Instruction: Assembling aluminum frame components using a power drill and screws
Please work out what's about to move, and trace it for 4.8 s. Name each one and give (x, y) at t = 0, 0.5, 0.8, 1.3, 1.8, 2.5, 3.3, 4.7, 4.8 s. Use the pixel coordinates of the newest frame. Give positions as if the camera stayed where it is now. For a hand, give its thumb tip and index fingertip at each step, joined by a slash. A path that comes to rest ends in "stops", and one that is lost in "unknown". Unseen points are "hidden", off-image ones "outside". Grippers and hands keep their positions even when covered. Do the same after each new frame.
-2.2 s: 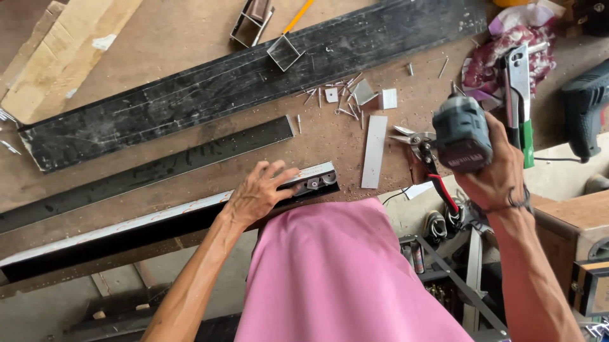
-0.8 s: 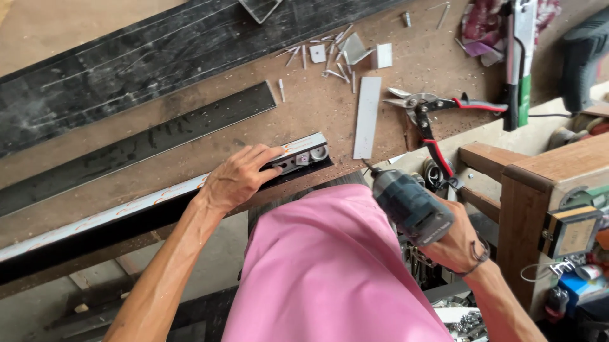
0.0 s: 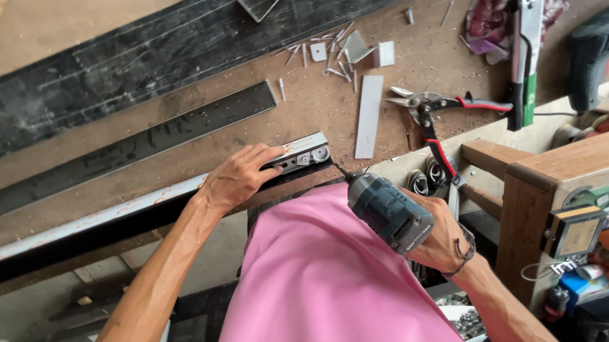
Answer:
cordless impact driver: (390, 212) (362, 198) (361, 195) (333, 197) (340, 191) (325, 200) (320, 209) (337, 197) (336, 198)
black aluminum profile with white printed film: (167, 209) (155, 210) (155, 209) (165, 208) (168, 206) (164, 205) (162, 199) (151, 207) (151, 208)
right hand: (386, 231)/(391, 216) (363, 226)/(372, 199) (363, 223)/(368, 192) (337, 216)/(321, 163) (350, 220)/(326, 158) (325, 216)/(318, 158) (334, 219)/(328, 163) (344, 216)/(326, 171) (344, 217)/(326, 169)

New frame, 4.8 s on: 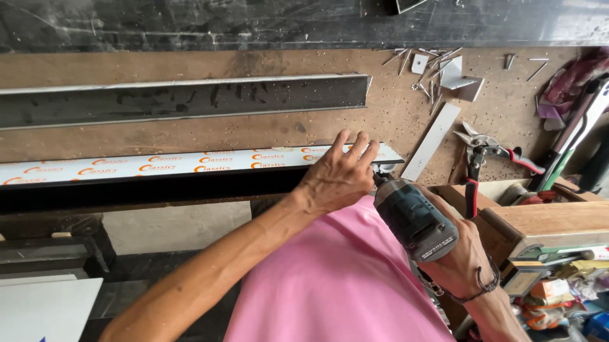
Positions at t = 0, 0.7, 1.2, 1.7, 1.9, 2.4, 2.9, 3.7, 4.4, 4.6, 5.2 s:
cordless impact driver: (415, 219) (420, 219) (461, 239) outside outside (476, 180) (441, 207) (432, 212) (434, 222) stops
black aluminum profile with white printed film: (202, 174) (206, 175) (223, 186) (226, 195) (228, 193) (241, 196) (258, 199) (243, 199) (236, 194) (240, 193) (245, 192)
left hand: (367, 166)/(351, 174) (373, 171)/(371, 178) (373, 179)/(368, 176) (379, 172)/(385, 174) (376, 170)/(378, 173) (382, 173)/(379, 174) (383, 176)/(384, 173) (382, 176)/(379, 174) (356, 177)/(356, 174) stops
right hand: (419, 240)/(412, 187) (420, 243)/(420, 186) (460, 261)/(471, 204) outside (596, 166)/outside (458, 199)/(468, 184) (431, 226)/(436, 215) (430, 235)/(435, 231) (434, 244)/(441, 239) stops

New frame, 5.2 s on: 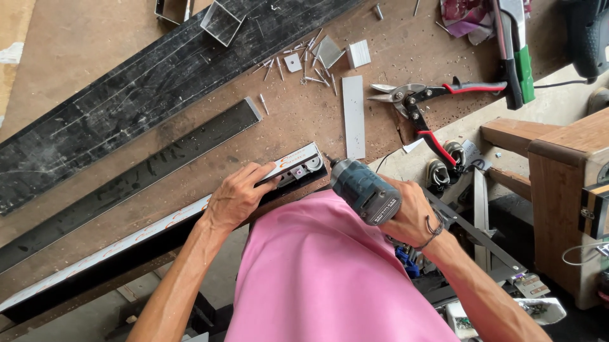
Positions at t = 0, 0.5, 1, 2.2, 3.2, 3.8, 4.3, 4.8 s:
cordless impact driver: (365, 192) (363, 196) (369, 189) (369, 192) (365, 195) (372, 195) (352, 209) (334, 206)
right hand: (373, 213)/(380, 202) (369, 216)/(376, 201) (373, 209)/(380, 197) (376, 213)/(382, 202) (367, 215)/(379, 204) (378, 214)/(383, 202) (356, 231)/(357, 204) (337, 226)/(332, 185)

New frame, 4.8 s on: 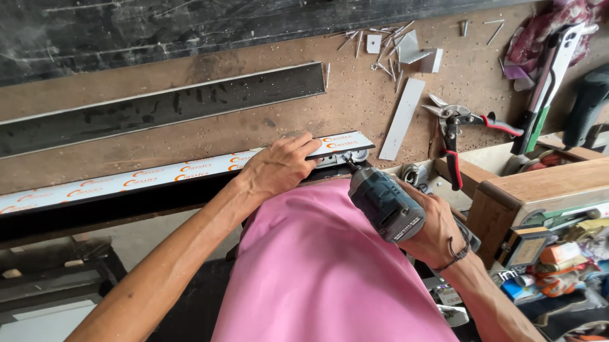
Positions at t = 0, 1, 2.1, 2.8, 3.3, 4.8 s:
left hand: (311, 157)/(305, 167) (306, 158)/(298, 177) stops
right hand: (385, 224)/(389, 182) (396, 217)/(375, 163) (396, 216)/(377, 162) (398, 216)/(377, 162) (394, 211)/(372, 162) (388, 210)/(370, 158)

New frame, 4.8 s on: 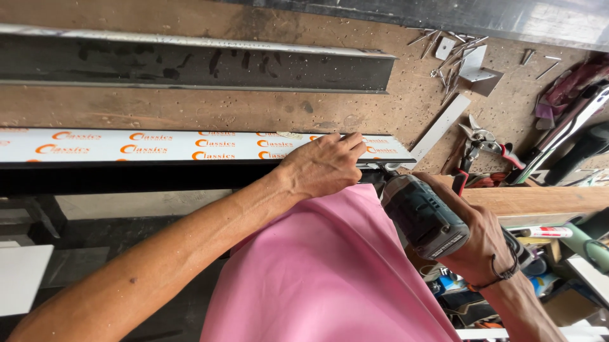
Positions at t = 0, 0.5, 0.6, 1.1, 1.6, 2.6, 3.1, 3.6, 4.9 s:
cordless impact driver: (423, 217) (438, 228) (444, 231) (448, 234) (427, 218) (422, 215) (501, 256) (495, 238) outside
black aluminum profile with white printed film: (207, 160) (167, 157) (161, 155) (142, 149) (194, 150) (202, 151) (180, 145) (152, 146) (134, 139)
left hand: (345, 158)/(332, 179) (364, 168)/(360, 166) (372, 165)/(368, 165) (355, 161)/(364, 168) (350, 158)/(332, 171) (343, 154)/(330, 174) (348, 158)/(335, 171) (383, 214)/(352, 166) (440, 70)/(449, 53)
right hand: (426, 234)/(419, 176) (405, 236)/(417, 181) (404, 237)/(419, 183) (402, 238)/(420, 184) (423, 234)/(423, 182) (422, 233)/(417, 174) (469, 254)/(490, 205) (464, 243)/(488, 214) (535, 195)/(552, 185)

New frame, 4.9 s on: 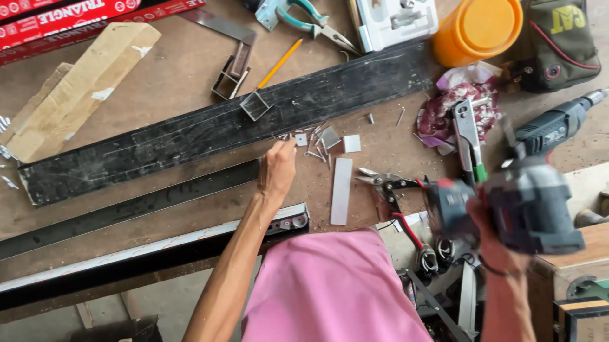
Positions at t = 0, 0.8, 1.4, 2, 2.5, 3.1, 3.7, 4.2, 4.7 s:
cordless impact driver: (519, 207) (453, 149) stops
small square metal plate with hole: (301, 140) (300, 171) (299, 202) (265, 218) (267, 214) (268, 212) hidden hidden hidden
long silver screw: (401, 117) (401, 117) hidden hidden (270, 221) (280, 216) (353, 207) (338, 192) (333, 188)
left hand: (294, 153)/(297, 142) (304, 145)/(309, 138) (295, 204)/(293, 196) (267, 222)/(265, 211) (269, 220)/(268, 211) (267, 218)/(266, 211) (311, 158)/(309, 156) (310, 160)/(309, 158) (312, 168)/(308, 169)
right hand: (455, 212)/(468, 197) (423, 154)/(429, 132) (372, 155)/(369, 149) (343, 129)/(345, 130) (280, 224)/(278, 216) (291, 217)/(287, 211) (354, 213)/(354, 204) (341, 198)/(342, 189) (336, 193)/(337, 185)

